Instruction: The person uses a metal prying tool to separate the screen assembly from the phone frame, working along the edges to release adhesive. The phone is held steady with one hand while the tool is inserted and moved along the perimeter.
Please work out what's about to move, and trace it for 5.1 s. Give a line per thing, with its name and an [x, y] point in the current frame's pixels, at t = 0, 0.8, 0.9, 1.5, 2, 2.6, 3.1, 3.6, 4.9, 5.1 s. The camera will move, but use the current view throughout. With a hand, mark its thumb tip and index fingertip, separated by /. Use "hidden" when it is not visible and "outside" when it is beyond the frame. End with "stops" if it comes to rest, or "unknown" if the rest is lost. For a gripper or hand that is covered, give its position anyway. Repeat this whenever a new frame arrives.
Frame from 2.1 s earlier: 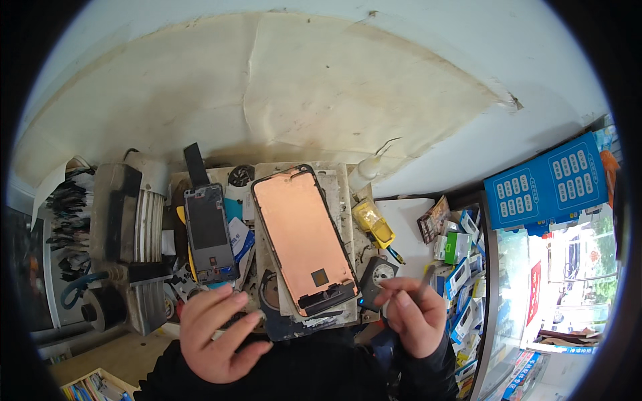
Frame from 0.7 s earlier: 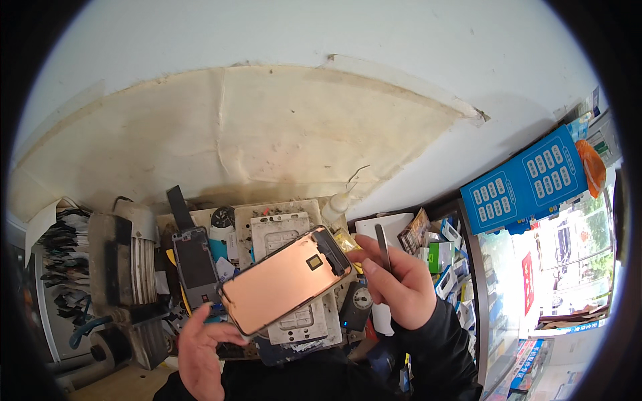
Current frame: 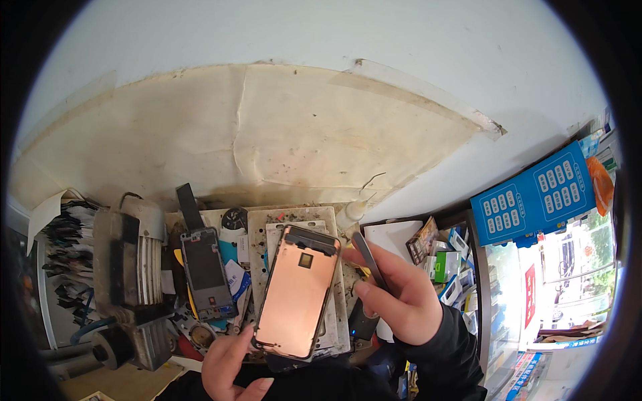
metal tweezers: [370, 262] [366, 257] [391, 287] [246, 385] [230, 288] [242, 308] stops
yellow rotary glue-removal tool with metal rod: [359, 265] [359, 265] [359, 265] [359, 265] [358, 257] [428, 290] [343, 400] outside [319, 394] [314, 397]
left hand: [269, 377]/[252, 327] [289, 386]/[276, 327] [285, 393]/[275, 342] [233, 385]/[262, 380] [233, 304]/[217, 267] [248, 337]/[244, 331] [296, 377]/[315, 358] [251, 383]/[271, 368] [264, 381]/[269, 377] [232, 381]/[245, 377]
right hand: [362, 291]/[352, 244] [365, 281]/[351, 250] [380, 302]/[370, 285] outside [357, 276]/[366, 233] [426, 321]/[428, 278] outside/[338, 382] outside/[309, 387] [337, 391]/[327, 377] [341, 392]/[328, 380]

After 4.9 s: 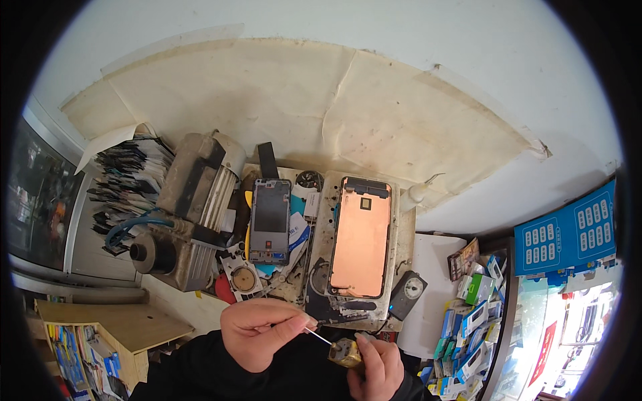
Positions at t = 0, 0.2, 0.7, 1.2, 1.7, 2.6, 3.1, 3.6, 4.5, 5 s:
yellow rotary glue-removal tool with metal rod: [346, 354] [341, 355] [388, 353] [506, 305] [458, 221] hidden [479, 228] [457, 202] [457, 204] [457, 209]
left hand: [300, 323]/[306, 320] [273, 309]/[285, 312] [281, 335]/[287, 333] [308, 343]/[311, 306] [378, 339]/[385, 261] [316, 348]/[315, 310] [360, 341]/[363, 281] [369, 333]/[379, 263] unknown
right hand: [360, 362]/[361, 336] [364, 363]/[361, 339] [384, 367]/[396, 332] [489, 329]/[507, 283] [449, 258]/[438, 213] unknown

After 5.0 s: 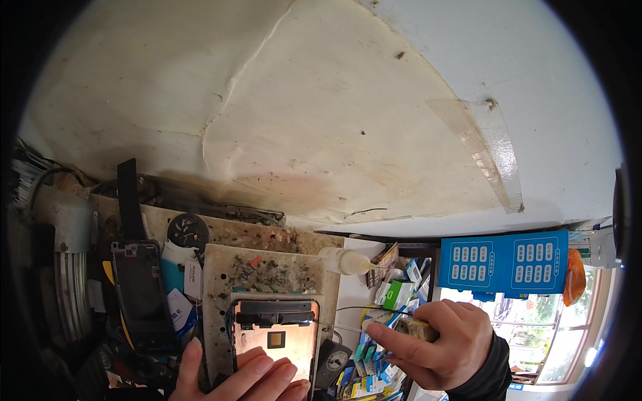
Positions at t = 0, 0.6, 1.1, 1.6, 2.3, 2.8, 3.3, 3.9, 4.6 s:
yellow rotary glue-removal tool with metal rod: [415, 330] [416, 330] [416, 333] [416, 336] [411, 342] [410, 342] [406, 350] [405, 355] [402, 361]
right hand: [393, 360]/[373, 331] [391, 360]/[371, 331] [391, 362]/[372, 335] [391, 366]/[371, 337] [393, 365]/[369, 345] [389, 371]/[369, 343] [389, 373]/[365, 355] [389, 379]/[366, 360] [386, 380]/[363, 367]

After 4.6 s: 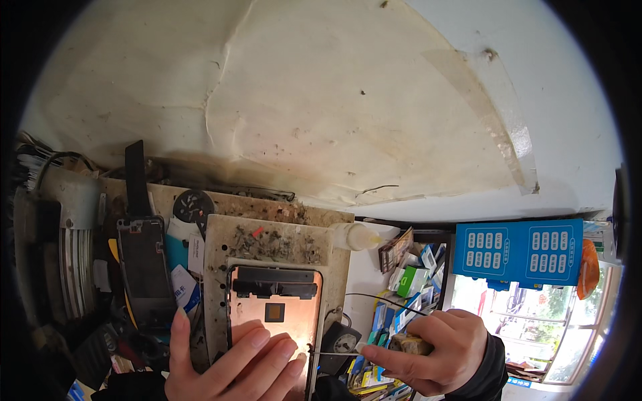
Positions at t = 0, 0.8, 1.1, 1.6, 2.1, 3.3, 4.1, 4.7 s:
yellow rotary glue-removal tool with metal rod: [411, 345] [405, 354] [403, 355] [397, 360] [393, 364] [378, 387] outside outside
left hand: outside/[295, 360] outside/[296, 353] outside/[296, 352] outside/[295, 351] outside/[295, 350] outside/[288, 348] [280, 388]/[308, 343] [275, 386]/[307, 341]
right hand: [394, 366]/[369, 349] [384, 380]/[360, 362] [380, 381]/[359, 364] [378, 380]/[354, 370] [380, 382]/[350, 375] outside/[348, 395] outside/[326, 399] outside

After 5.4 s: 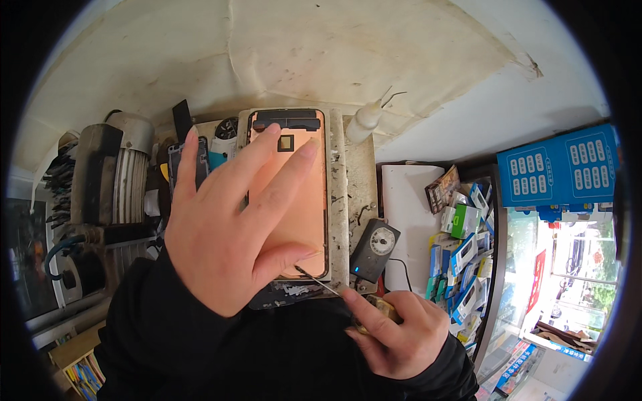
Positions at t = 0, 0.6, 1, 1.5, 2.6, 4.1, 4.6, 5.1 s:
yellow rotary glue-removal tool with metal rod: [379, 311] [378, 321] [353, 368] [401, 354] [444, 249] [423, 270] [427, 273] [428, 289]
left hand: [294, 251]/[300, 156] [294, 255]/[298, 164] [287, 378]/[283, 375] [237, 340]/[237, 331] [237, 316]/[225, 307] [313, 350]/[316, 253] [319, 356]/[297, 268] [319, 354]/[297, 268]
right hand: [360, 335]/[348, 296] [356, 343]/[346, 304] [353, 380]/[312, 374] [381, 372]/[364, 355] [428, 285]/[406, 237] [414, 297]/[377, 265] [416, 298]/[382, 267] [418, 310]/[384, 282]

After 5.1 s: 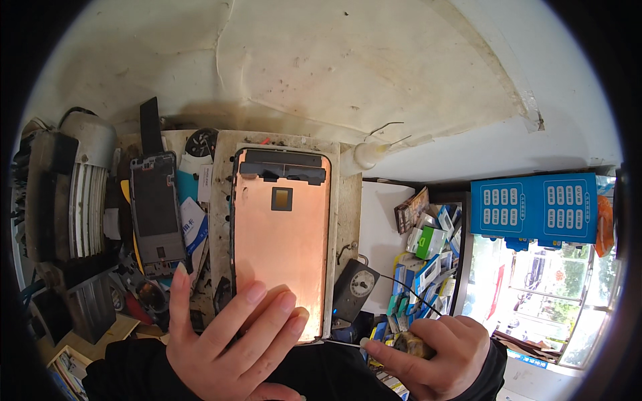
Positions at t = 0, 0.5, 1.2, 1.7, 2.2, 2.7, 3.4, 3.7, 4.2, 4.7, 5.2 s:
yellow rotary glue-removal tool with metal rod: [413, 346] [385, 355] [393, 340] [357, 394] outside [335, 390] [331, 386] [326, 387] stops
left hand: outside/[281, 321] [306, 400]/[279, 321] [304, 398]/[284, 318] outside outside [191, 346]/[196, 343] [252, 399]/[244, 297] [253, 399]/[248, 299] [251, 398]/[241, 297] unknown
right hand: [401, 360]/[373, 343] [367, 370]/[353, 351] [375, 364]/[367, 335] [351, 388]/[320, 395] outside [324, 393]/[340, 362] [318, 394]/[325, 365] [313, 395]/[317, 364] [317, 395]/[322, 364] [315, 396]/[320, 366] [313, 397]/[316, 366]

